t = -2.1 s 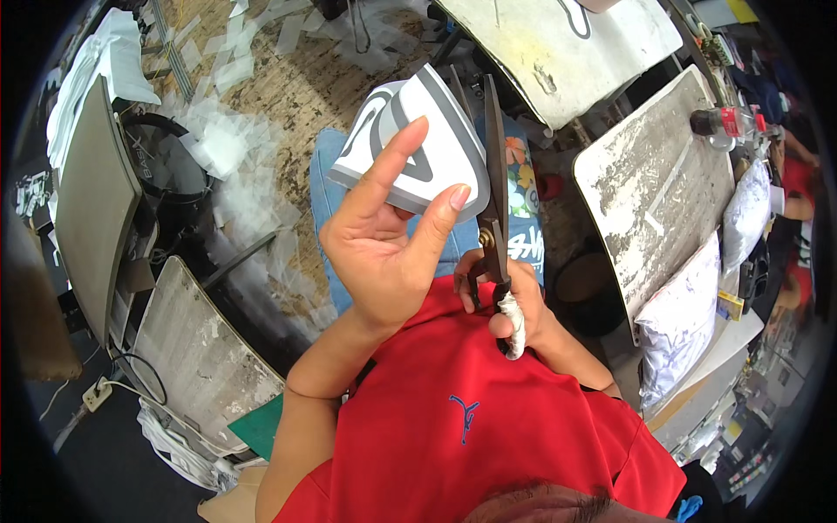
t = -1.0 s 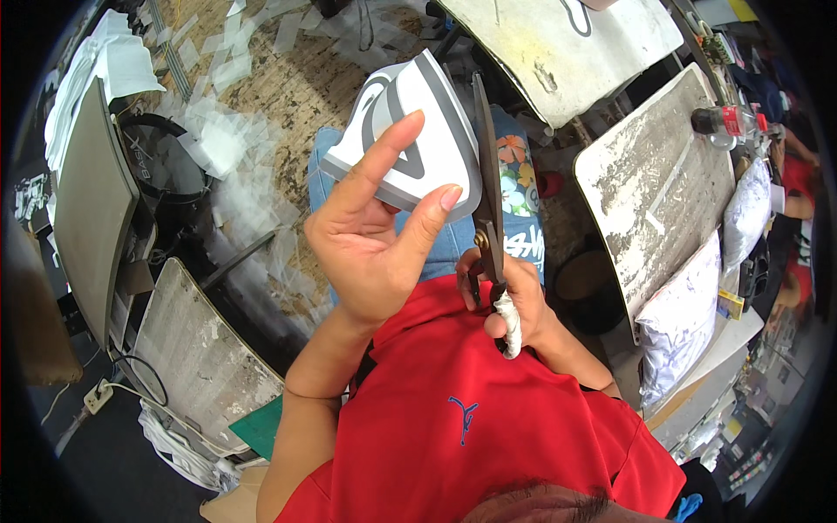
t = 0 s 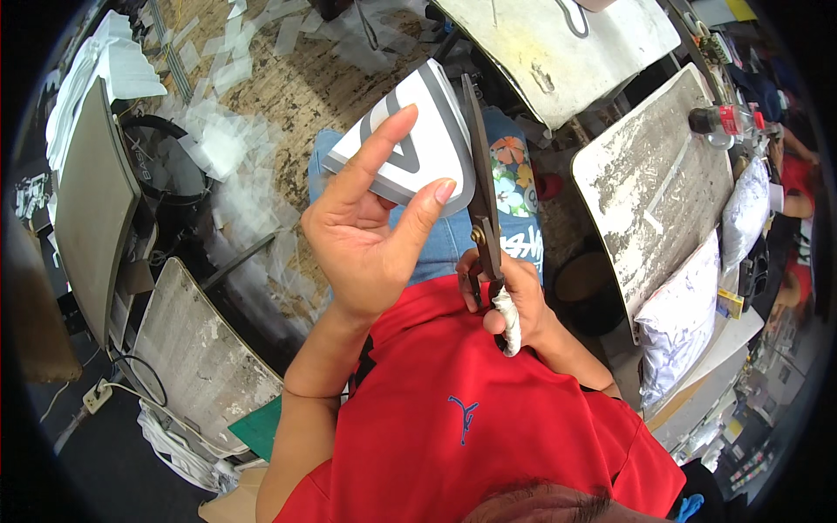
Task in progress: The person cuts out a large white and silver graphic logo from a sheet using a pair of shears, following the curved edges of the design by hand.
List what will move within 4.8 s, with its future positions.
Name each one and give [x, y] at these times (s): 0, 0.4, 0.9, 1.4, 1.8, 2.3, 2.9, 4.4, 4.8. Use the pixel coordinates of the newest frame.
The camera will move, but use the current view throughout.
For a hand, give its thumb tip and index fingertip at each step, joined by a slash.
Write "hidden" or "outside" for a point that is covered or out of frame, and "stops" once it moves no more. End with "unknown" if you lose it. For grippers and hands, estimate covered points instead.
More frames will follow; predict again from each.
white and silver B logo sheet: [403, 131] [402, 126] [400, 121] [391, 123] [464, 108] [551, 102] [522, 52] [498, 79] [515, 77]
large shears with white-wrapped handle: [487, 230] [486, 228] [484, 226] [479, 225] [516, 224] [564, 223] [548, 212] [546, 194] [545, 195]
right hand: [487, 331]/[461, 260] [484, 328]/[462, 260] [479, 323]/[463, 259] [475, 320]/[461, 261] [505, 311]/[490, 258] [546, 267]/[540, 246] [560, 272]/[527, 246] [560, 240]/[518, 225] [557, 239]/[520, 221]

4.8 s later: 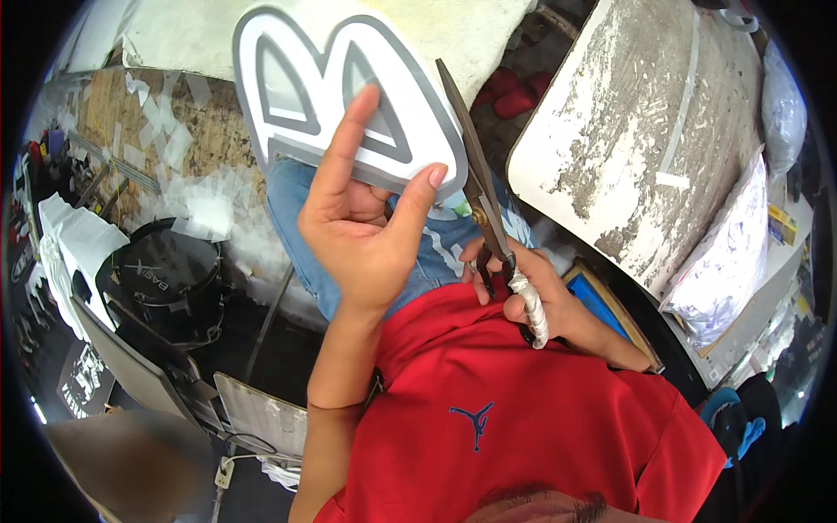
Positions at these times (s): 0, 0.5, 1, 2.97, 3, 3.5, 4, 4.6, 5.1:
left hand: [439, 160]/[364, 84] [437, 179]/[376, 102] [434, 181]/[364, 102] [431, 181]/[364, 100] stops
right hand: [504, 308]/[471, 252] [498, 314]/[468, 245] [484, 317]/[467, 238] [482, 314]/[467, 245] [482, 314]/[467, 245] [481, 310]/[469, 248] stops

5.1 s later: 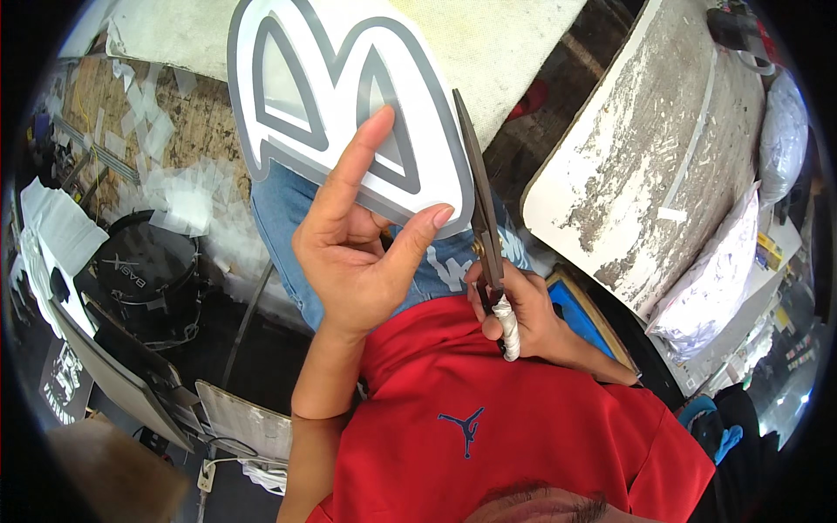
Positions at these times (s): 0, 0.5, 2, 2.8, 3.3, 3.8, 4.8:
white and silver B logo sheet: [347, 115] [344, 115] [285, 521] [259, 499] hidden hidden [252, 485]
large shears with white-wrapped handle: [487, 242] hidden [479, 405] [399, 419] [402, 416] [404, 416] [403, 408]
left hand: [440, 207]/[376, 110] [441, 207]/[378, 110] [371, 509]/outside [331, 491]/[222, 506] unknown

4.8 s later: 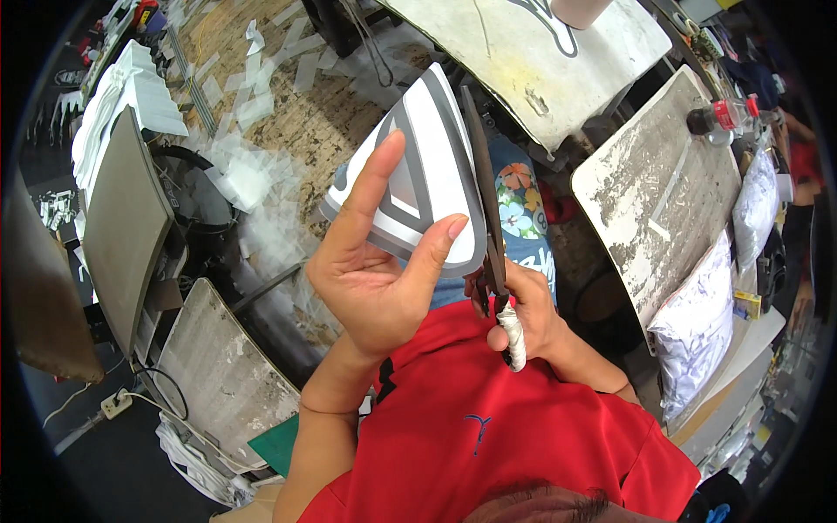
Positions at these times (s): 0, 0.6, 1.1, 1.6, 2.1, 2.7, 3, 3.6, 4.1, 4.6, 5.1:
white and silver B logo sheet: [411, 170] [416, 172] [396, 156] [397, 154] [398, 152] [399, 158] [419, 154] [448, 149] [536, 180] [555, 157] [498, 108]
large shears with white-wrapped handle: [494, 252] [499, 253] [497, 251] [498, 250] [499, 249] [498, 253] [494, 241] [525, 263] [564, 272] [599, 250] [596, 266]
right hand: [482, 354]/[468, 261] [489, 353]/[469, 261] [484, 350]/[470, 262] [484, 349]/[470, 262] [485, 347]/[470, 263] [483, 344]/[472, 269] [481, 334]/[470, 261] [515, 333]/[505, 265] [575, 330]/[551, 295] [601, 316]/[572, 267] [636, 319]/[569, 285]

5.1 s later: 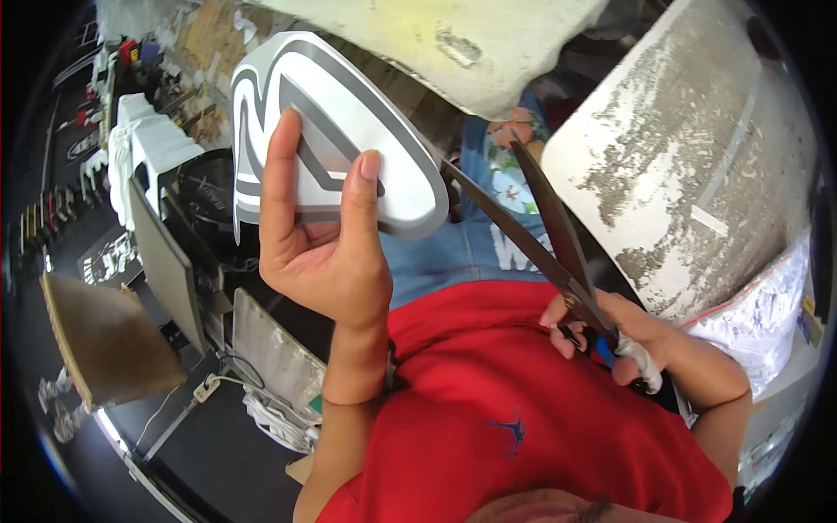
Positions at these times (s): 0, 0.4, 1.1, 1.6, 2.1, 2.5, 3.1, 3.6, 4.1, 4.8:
white and silver B logo sheet: [320, 137] [324, 162] [295, 142] [373, 154] [427, 170] [459, 174] [519, 213] [525, 199] [522, 196] [412, 232]
large shears with white-wrapped handle: [578, 293] [575, 293] [575, 296] [581, 288] [624, 239] [589, 268] [610, 271] [607, 272] [607, 270] [534, 307]
left hand: [372, 154]/[286, 111] [373, 184]/[283, 128] [335, 151]/[250, 119] [466, 200]/[353, 120] [487, 213]/[369, 128] [522, 229]/[424, 131] [555, 265]/[487, 171] [557, 269]/[501, 176] [558, 267]/[501, 163] [490, 304]/[394, 222]
right hand: [603, 397]/[542, 311] [620, 396]/[538, 312] [635, 389]/[541, 311] [634, 382]/[544, 305] [641, 353]/[581, 258] [594, 389]/[560, 268] [606, 392]/[573, 260] [580, 381]/[582, 255] [581, 383]/[583, 251] [555, 400]/[532, 315]

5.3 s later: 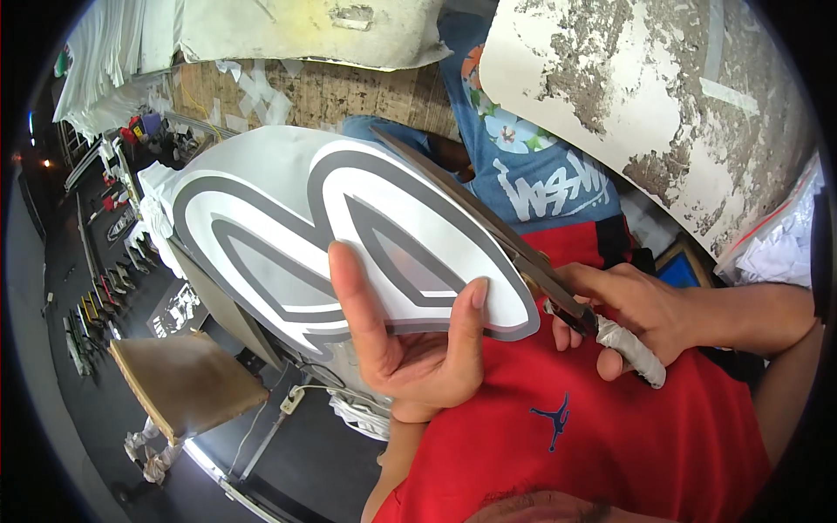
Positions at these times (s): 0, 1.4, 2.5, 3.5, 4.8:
white and silver B logo sheet: [343, 238] [350, 219] [360, 209] [357, 206] hidden
large shears with white-wrapped handle: [539, 275] [552, 256] [554, 254] stops
left hand: [475, 290]/[324, 244] [485, 274]/[329, 209] [483, 268]/[328, 207] [485, 265]/[327, 200] unknown
right hand: [574, 378]/[533, 283] [598, 376]/[558, 281] [581, 369]/[549, 269] [578, 364]/[550, 267] [574, 352]/[545, 260]

